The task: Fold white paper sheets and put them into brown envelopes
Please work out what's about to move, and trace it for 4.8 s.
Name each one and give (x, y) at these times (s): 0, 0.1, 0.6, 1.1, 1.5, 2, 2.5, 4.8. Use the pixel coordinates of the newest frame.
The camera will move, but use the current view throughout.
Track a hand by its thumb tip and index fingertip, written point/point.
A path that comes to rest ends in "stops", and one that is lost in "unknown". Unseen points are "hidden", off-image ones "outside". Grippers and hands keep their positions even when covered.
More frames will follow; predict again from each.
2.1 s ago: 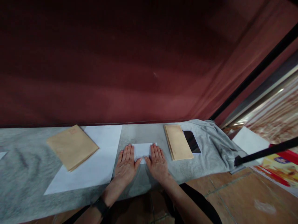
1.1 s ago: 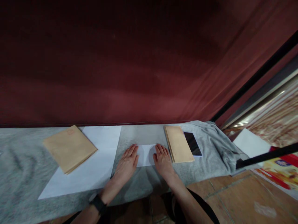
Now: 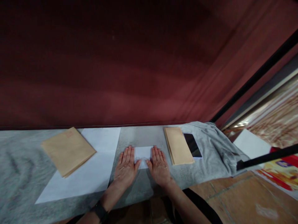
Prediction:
folded white paper sheet: (143, 157) (143, 157) (143, 157) (143, 158) (143, 158) (144, 158) (144, 157) (139, 161)
brown envelope with red stamp box: (68, 151) (68, 151) (68, 151) (68, 151) (68, 151) (68, 151) (68, 151) (53, 151)
left hand: (138, 161)/(133, 149) (139, 161)/(132, 149) (138, 169)/(133, 154) (145, 183)/(147, 167) (144, 180)/(146, 165) (140, 162)/(138, 152) (140, 162)/(141, 150) (46, 159)/(35, 164)
right hand: (148, 161)/(153, 149) (149, 161)/(154, 149) (151, 161)/(156, 149) (144, 167)/(145, 154) (146, 169)/(148, 155) (150, 163)/(152, 153) (145, 165)/(148, 153) (137, 165)/(136, 154)

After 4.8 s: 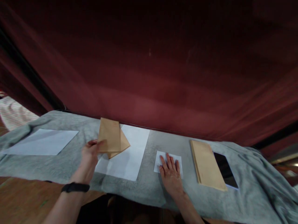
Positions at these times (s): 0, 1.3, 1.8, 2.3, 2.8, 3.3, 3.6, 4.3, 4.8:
folded white paper sheet: (169, 164) (170, 174) stops
brown envelope with red stamp box: (109, 136) (160, 149) (158, 163) (162, 162) (162, 163) (161, 167) (163, 168) (161, 173) (163, 174)
left hand: (105, 140)/(99, 142) (168, 173)/(165, 174) (162, 175)/(170, 155) (162, 175)/(174, 155) (163, 176)/(175, 156) (162, 181)/(174, 160) (159, 181)/(169, 159) (158, 190)/(168, 163) (157, 190)/(167, 163)
right hand: (161, 168)/(161, 157) (171, 160)/(171, 161) (176, 168)/(172, 165) (181, 161)/(187, 161) (181, 163)/(181, 161) (178, 168)/(178, 171) (178, 173)/(173, 168) (178, 174)/(170, 171) (178, 173)/(173, 172)

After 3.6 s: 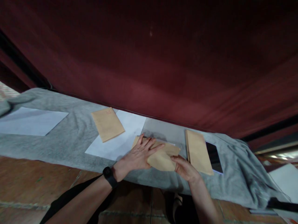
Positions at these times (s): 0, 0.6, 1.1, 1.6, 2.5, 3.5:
folded white paper sheet: (163, 159) (163, 159) (163, 159) (167, 154) (173, 148) (180, 147)
brown envelope with red stamp box: (156, 154) (154, 157) (155, 158) (153, 152) (142, 144) (143, 142)
left hand: (151, 164)/(162, 145) (150, 172)/(161, 149) (149, 173)/(160, 149) (147, 162)/(157, 141) (135, 154)/(143, 132) (137, 150)/(145, 130)
right hand: (170, 158)/(166, 154) (170, 159)/(163, 156) (170, 158)/(165, 157) (178, 148)/(172, 153) (179, 149)/(178, 149) (182, 149)/(181, 153)

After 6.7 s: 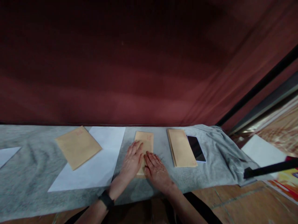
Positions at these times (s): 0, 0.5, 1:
left hand: (139, 155)/(140, 145) (148, 150)/(151, 142) (134, 174)/(141, 168)
right hand: (146, 168)/(144, 156) (148, 177)/(143, 165) (148, 173)/(145, 172)

